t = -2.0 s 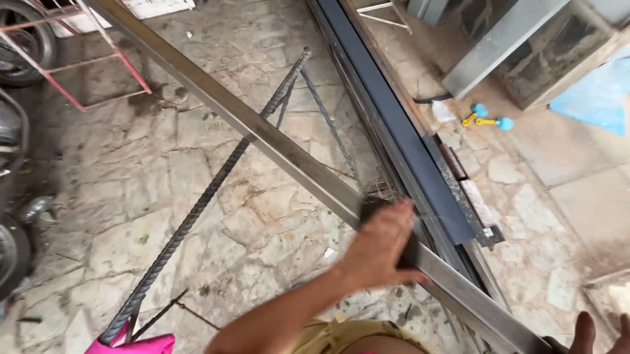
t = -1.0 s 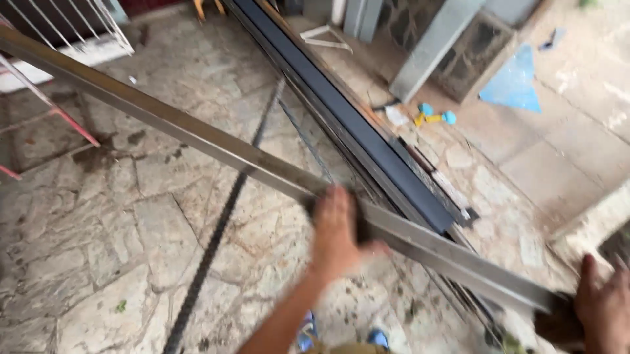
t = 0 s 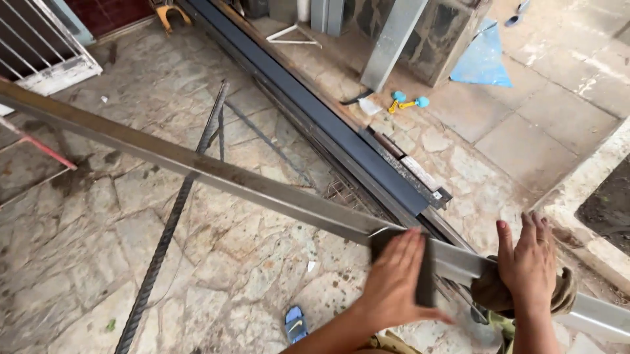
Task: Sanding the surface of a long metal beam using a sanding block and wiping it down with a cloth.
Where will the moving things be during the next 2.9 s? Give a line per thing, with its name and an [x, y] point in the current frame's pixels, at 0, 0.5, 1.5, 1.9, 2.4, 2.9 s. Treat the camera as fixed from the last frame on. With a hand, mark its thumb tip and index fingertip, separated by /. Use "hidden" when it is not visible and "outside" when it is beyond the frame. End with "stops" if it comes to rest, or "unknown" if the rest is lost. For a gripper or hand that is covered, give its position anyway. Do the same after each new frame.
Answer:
dark sanding pad: [404, 264] [338, 233] [330, 203] [366, 224] [408, 258] [357, 244]
left hand: [445, 312]/[410, 230] [390, 269]/[350, 206] [369, 236]/[346, 188] [419, 272]/[378, 201] [437, 296]/[414, 222] [392, 278]/[372, 218]

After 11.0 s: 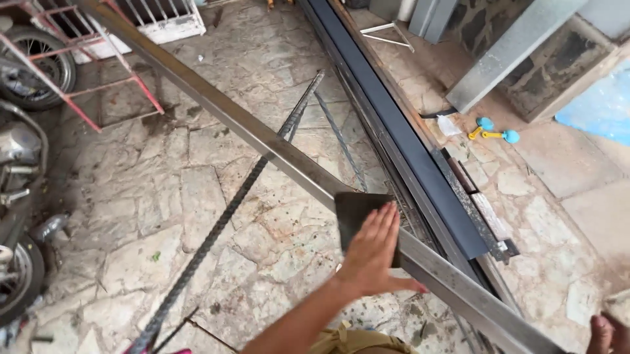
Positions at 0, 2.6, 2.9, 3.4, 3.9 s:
dark sanding pad: [364, 226] [308, 168] [420, 258] [440, 275] [471, 308]
olive-brown cloth: [615, 332] outside outside outside outside
left hand: [412, 272]/[388, 207] [356, 172]/[332, 144] [470, 279]/[453, 231] [428, 179]/[433, 154] outside
right hand: [600, 319]/[604, 314] outside outside [391, 235]/[439, 226] [413, 268]/[469, 258]

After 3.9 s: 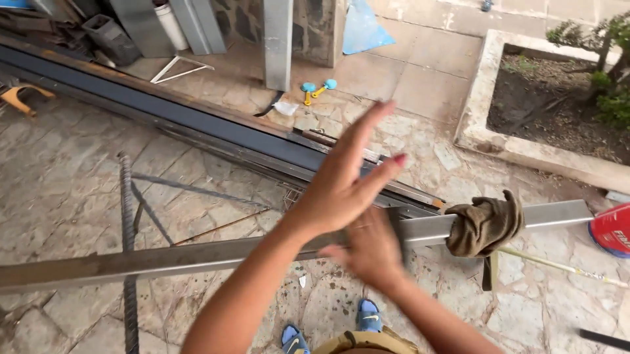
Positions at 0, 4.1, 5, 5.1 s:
dark sanding pad: [372, 236] [324, 253] [287, 249] [246, 252]
olive-brown cloth: [484, 225] hidden [29, 245] [18, 248]
right hand: [318, 246]/[344, 204] [283, 275]/[307, 214] [248, 295]/[257, 226] [219, 298]/[223, 232]

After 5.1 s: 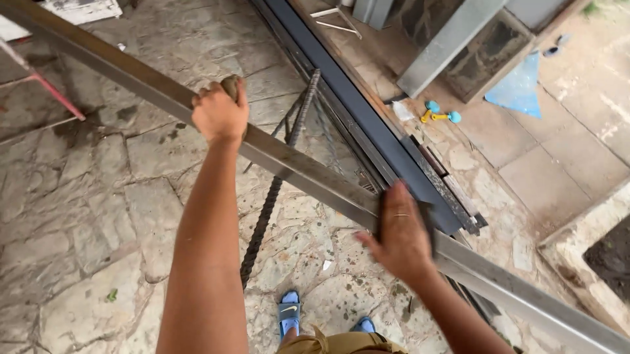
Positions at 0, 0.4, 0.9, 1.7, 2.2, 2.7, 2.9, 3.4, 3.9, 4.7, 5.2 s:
dark sanding pad: [406, 226] [352, 205] [353, 204] [366, 202] [380, 216] [363, 203] [344, 183] [353, 199] [332, 180] [336, 177] [345, 194]
olive-brown cloth: [227, 93] [237, 98] [242, 101] [237, 94] [235, 98] [228, 95] [227, 93] [233, 93] [234, 91] [237, 96] [240, 95]
left hand: [245, 87]/[223, 95] [254, 89]/[231, 98] [256, 90]/[237, 102] [248, 82]/[232, 104] [242, 87]/[227, 102] [238, 87]/[223, 102] [242, 90]/[222, 102] [238, 84]/[222, 100] [244, 84]/[226, 97] [249, 87]/[229, 100] [248, 86]/[232, 101]
right hand: [356, 245]/[393, 195] [311, 217]/[333, 167] [328, 230]/[327, 177] [349, 253]/[345, 178] [365, 276]/[344, 198] [353, 268]/[326, 199] [336, 234]/[318, 168] [341, 247]/[318, 176] [308, 246]/[299, 172] [284, 223]/[303, 155] [294, 236]/[305, 164]

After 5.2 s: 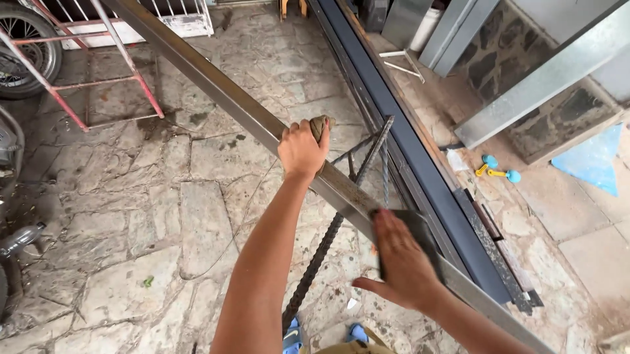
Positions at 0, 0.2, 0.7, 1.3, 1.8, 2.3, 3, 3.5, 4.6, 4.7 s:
dark sanding pad: [409, 246] [395, 221] [408, 238] [385, 220] [378, 207] [395, 228] [404, 243] [404, 238] [372, 220] [382, 214]
right hand: [347, 276]/[375, 209] [351, 252]/[380, 192] [359, 273]/[379, 205] [345, 260]/[362, 195] [334, 251]/[348, 190] [347, 260]/[367, 195] [344, 279]/[372, 214] [361, 253]/[379, 204] [335, 185]/[358, 163] [345, 179]/[367, 162]

